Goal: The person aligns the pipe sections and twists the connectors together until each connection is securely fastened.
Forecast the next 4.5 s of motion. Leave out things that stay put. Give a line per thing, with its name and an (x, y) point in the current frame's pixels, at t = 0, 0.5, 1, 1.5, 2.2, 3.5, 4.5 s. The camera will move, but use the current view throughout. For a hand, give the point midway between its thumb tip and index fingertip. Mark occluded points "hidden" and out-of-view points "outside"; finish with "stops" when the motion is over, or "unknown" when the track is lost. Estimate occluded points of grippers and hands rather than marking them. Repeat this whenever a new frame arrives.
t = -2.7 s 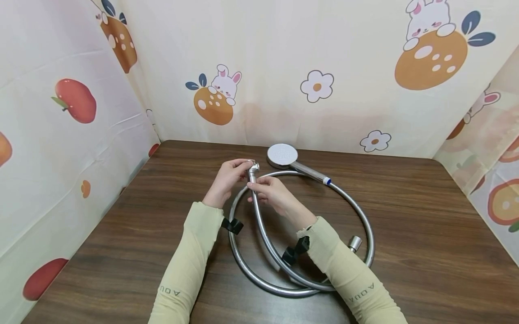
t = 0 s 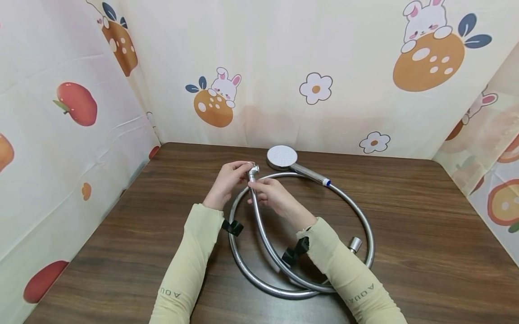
right hand: (249, 185) (249, 186) (250, 185) (249, 185) (249, 186) (251, 193) (253, 195)

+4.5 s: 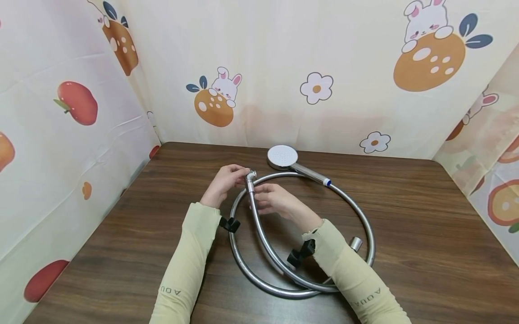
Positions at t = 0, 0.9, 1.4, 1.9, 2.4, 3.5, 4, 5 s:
chrome angle valve: (251, 176) (249, 180) (248, 183) (247, 186) stops
left hand: (248, 171) (246, 175) (245, 177) (243, 181) (243, 183) (243, 184) (245, 177) (257, 180)
right hand: (253, 195) (253, 198) (252, 200) (253, 203) (252, 204) (259, 200) (275, 195) (304, 197)

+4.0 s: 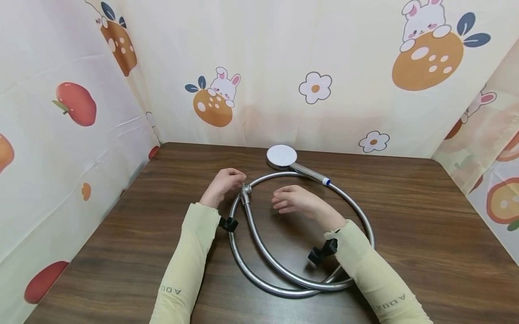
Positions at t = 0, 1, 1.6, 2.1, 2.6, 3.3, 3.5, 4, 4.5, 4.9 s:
left hand: (244, 177) (256, 180) (261, 182) (267, 185) (277, 185) (293, 183) (298, 182) (304, 181) (313, 179) (316, 178)
right hand: (275, 195) (303, 197) (319, 200) (328, 204) (334, 208) (343, 215) (344, 219) (345, 228) (346, 231) (345, 236)

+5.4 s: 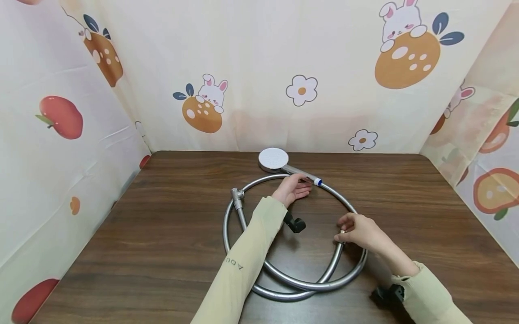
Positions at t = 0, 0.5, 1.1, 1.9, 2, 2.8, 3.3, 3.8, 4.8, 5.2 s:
silver flexible shower hose: (272, 269) (271, 270) (272, 271) (271, 268) (271, 267) (269, 267) (266, 265) (266, 260) (265, 256) (265, 256)
handheld shower head: (285, 167) (285, 168) (285, 168) (286, 167) (286, 167) (286, 166) (291, 162) (293, 160) (294, 155) (292, 154)
right hand: (337, 234) (335, 233) (333, 235) (329, 225) (329, 225) (325, 227) (321, 219) (320, 216) (317, 207) (318, 204)

